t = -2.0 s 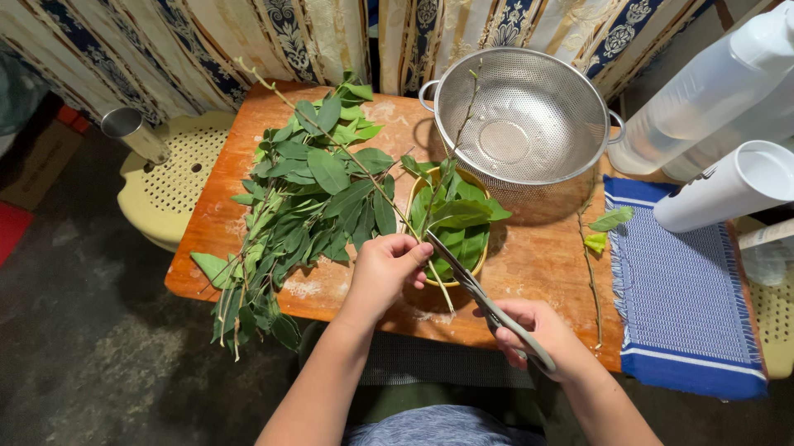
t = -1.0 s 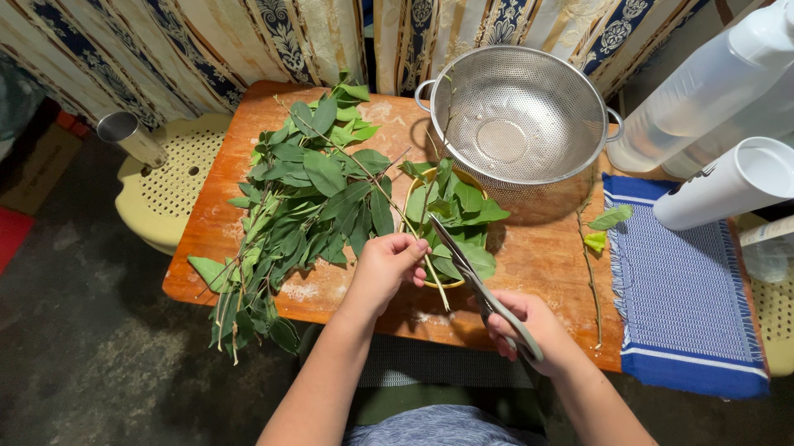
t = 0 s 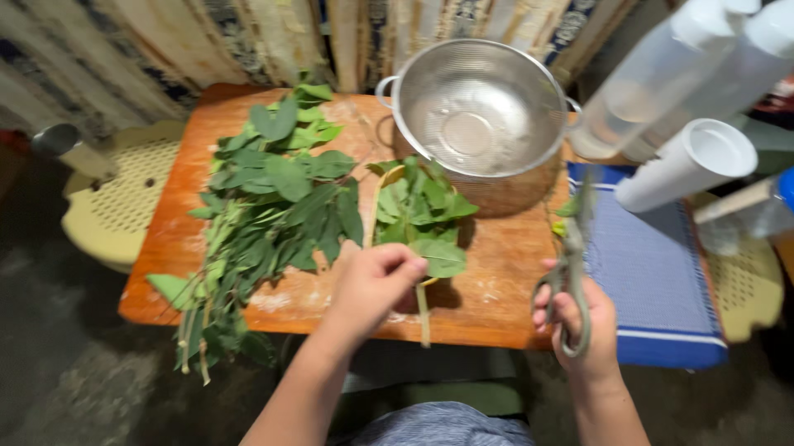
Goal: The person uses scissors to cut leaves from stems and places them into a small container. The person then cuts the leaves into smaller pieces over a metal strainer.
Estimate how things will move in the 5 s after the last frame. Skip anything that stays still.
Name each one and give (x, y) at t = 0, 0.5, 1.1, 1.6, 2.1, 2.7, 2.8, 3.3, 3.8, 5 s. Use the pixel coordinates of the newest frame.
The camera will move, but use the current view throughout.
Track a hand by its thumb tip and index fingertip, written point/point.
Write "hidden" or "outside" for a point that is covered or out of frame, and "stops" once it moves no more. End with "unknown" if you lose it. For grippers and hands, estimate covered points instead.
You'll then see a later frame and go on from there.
gray-handled scissors: (574, 258) (704, 293) (653, 253) (601, 233) (513, 216) stops
forked bare stem: (418, 275) (583, 282) (579, 277) (604, 243) stops
broad green leaf: (438, 258) (438, 258) (438, 258) (438, 258) (438, 251) (501, 227) (502, 226) (491, 209) (450, 235) (432, 214)
left hand: (418, 266)/(415, 281) (583, 291)/(564, 295) (571, 287)/(546, 288) (494, 322)/(491, 316) (407, 255)/(402, 237) (432, 208)/(435, 202) (414, 201)/(420, 187) (392, 222)/(401, 194) (380, 219)/(372, 208) (373, 206)/(367, 173)
right hand: (561, 295)/(551, 264) (618, 319)/(630, 293) (590, 296)/(618, 270) (584, 274)/(601, 259) (467, 255)/(474, 248) (523, 236)/(530, 234) (524, 235)/(530, 233) (515, 220)/(516, 217) (470, 220)/(466, 201) (445, 243)/(449, 242)

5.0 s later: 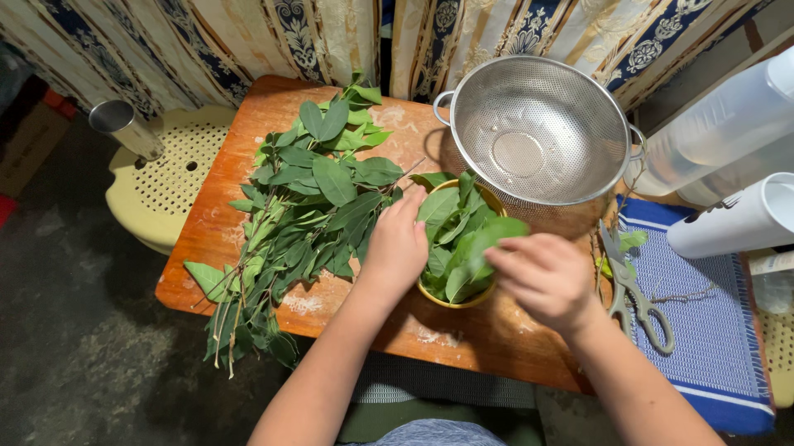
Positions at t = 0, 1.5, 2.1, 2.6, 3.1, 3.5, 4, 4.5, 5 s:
bunch of leafy branches: (304, 216) (304, 216) (304, 216) (304, 216) (304, 216) (304, 216) (303, 209) (291, 202) (293, 212)
broad green leaf: (494, 243) (444, 234) (444, 245) stops
long pointed green leaf: (431, 181) (431, 181) (431, 181) (431, 181) (431, 181) (431, 181) (431, 181) (431, 181) (451, 203)
small green leaf: hidden (465, 187) (465, 187) (470, 193) (470, 188) (469, 218) hidden hidden hidden
left hand: (423, 222)/(422, 188) (437, 265)/(438, 231) (459, 286)/(456, 280) (436, 286)/(436, 278) (424, 285)/(428, 273) (415, 280)/(417, 270) (321, 268)/(314, 239) (304, 251)/(285, 215) (359, 277)/(351, 261)
right hand: (500, 274)/(505, 273) (483, 261)/(460, 227) (494, 287)/(479, 274) (493, 198)/(475, 185) (505, 188)/(497, 179) (492, 261)/(466, 246) (412, 170)/(395, 156) (369, 122)/(366, 138) (425, 170)/(429, 170)

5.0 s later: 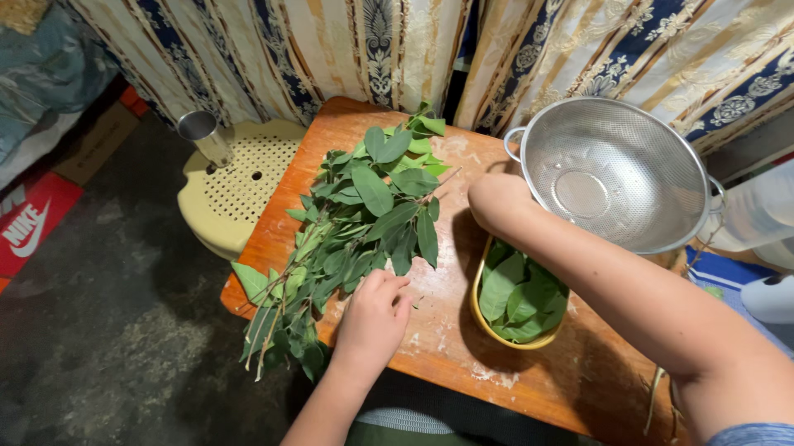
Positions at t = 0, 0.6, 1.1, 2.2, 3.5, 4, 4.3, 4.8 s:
gray-handled scissors: (734, 359) (734, 359) (734, 359) outside outside (691, 250) (688, 251) (706, 283)
yellow oval container: (521, 289) (521, 289) (521, 289) (521, 289) (543, 294) (510, 282) (468, 272) (461, 264)
metal strainer: (614, 176) (614, 176) (614, 176) (614, 176) (614, 176) (614, 176) (618, 181) (607, 211)
long pointed green leaf: (514, 244) (541, 279) (554, 300) (482, 283) stops
left hand: (411, 303)/(405, 285) (432, 303)/(430, 302) (538, 349)/(536, 340) (661, 356)/(669, 360) (604, 371)/(594, 314) (538, 346)/(511, 281) (496, 332)/(461, 269) (545, 329)/(546, 276)
right hand: (485, 204)/(488, 204) (551, 264)/(555, 265) (555, 365)/(552, 344) (743, 418)/(769, 389) (696, 393)/(727, 349) (629, 263)/(643, 234) (631, 251)/(653, 229) (630, 303)/(649, 276)

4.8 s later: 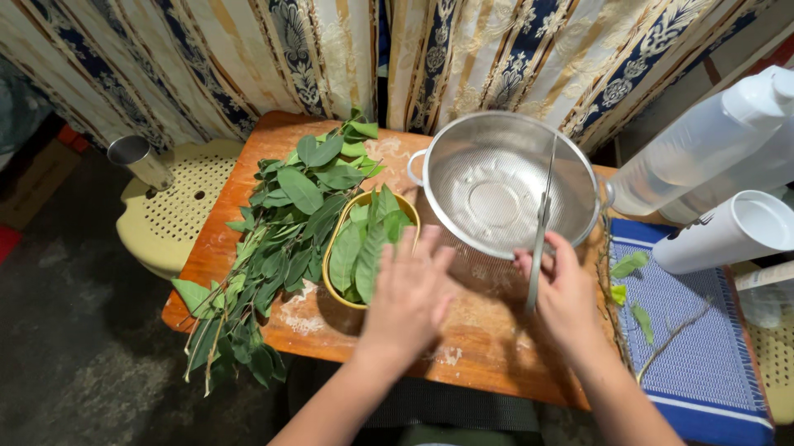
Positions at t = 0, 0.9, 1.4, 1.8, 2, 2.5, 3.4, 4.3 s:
gray-handled scissors: (542, 223) (645, 248) (644, 245) (636, 260) (644, 265) (575, 272) (518, 271) (500, 269)
metal strainer: (510, 186) (506, 199) (514, 238) (509, 256) (507, 253) (513, 262) stops
long pointed green leaf: (371, 260) (371, 260) (371, 260) (371, 260) (371, 260) (371, 260) (362, 254) (471, 325)
left hand: (452, 297)/(442, 247) (516, 273)/(527, 264) (552, 346)/(560, 311) (507, 370)/(515, 334) (471, 363)/(482, 307) (506, 387)/(510, 343) (371, 263)/(367, 255) (468, 301)/(472, 303)
right hand: (524, 260)/(539, 234) (634, 275)/(657, 258) (619, 273)/(645, 253) (610, 290)/(640, 266) (620, 303)/(653, 278) (579, 318)/(598, 280) (539, 312)/(549, 272) (520, 293)/(524, 277)

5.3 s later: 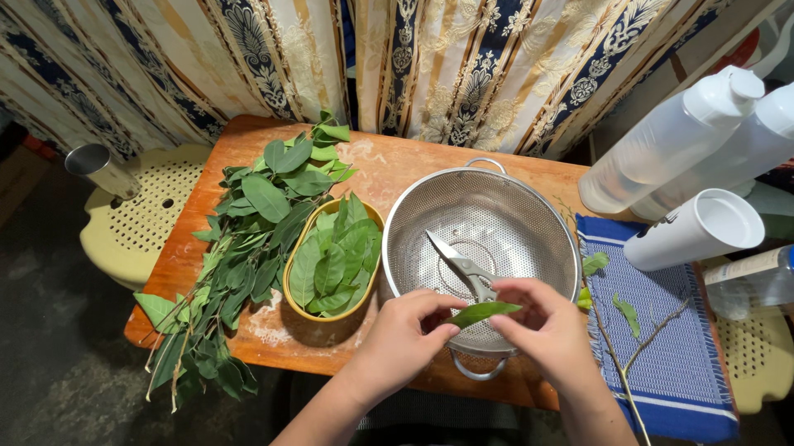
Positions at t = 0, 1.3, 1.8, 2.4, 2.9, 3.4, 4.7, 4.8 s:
gray-handled scissors: (469, 270) (469, 270) (469, 270) (478, 280) (481, 277) (517, 322) (508, 307) (509, 307)
long pointed green leaf: (481, 313) (453, 319) (457, 303) (431, 281) (421, 268) (428, 262) (421, 269) (421, 269)
left hand: (457, 331)/(465, 306) (446, 326)/(457, 305) (451, 312)/(467, 281) (414, 293)/(421, 293) (409, 282)/(411, 286) (413, 268)/(415, 276) stops
right hand: (495, 324)/(494, 291) (464, 315)/(461, 310) (466, 317)/(467, 305) (496, 298)/(502, 290) (508, 298)/(507, 266) (536, 362)/(511, 340) (525, 337)/(503, 324) (522, 337)/(506, 324)

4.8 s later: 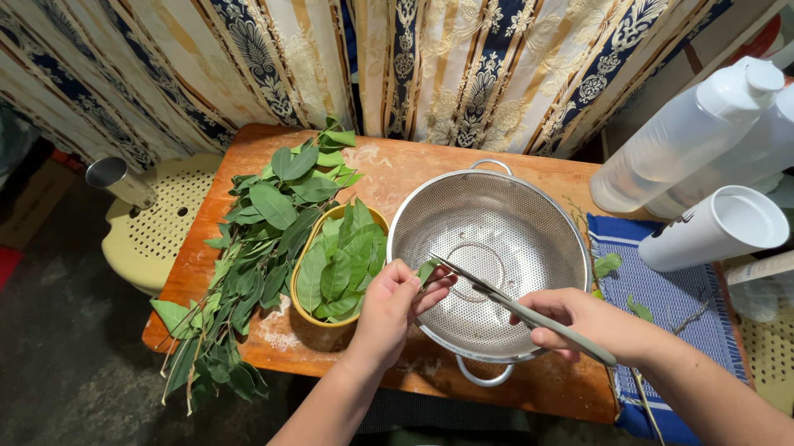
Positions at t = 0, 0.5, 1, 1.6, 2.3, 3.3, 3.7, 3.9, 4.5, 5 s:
long pointed green leaf: (426, 270) (431, 266) (434, 268) (437, 267) stops
left hand: (417, 274)/(417, 283) (421, 272)/(421, 282) (424, 272)/(425, 282) (428, 273)/(430, 282) (428, 271)/(430, 280) (427, 275)/(432, 283) (429, 275)/(433, 282) stops

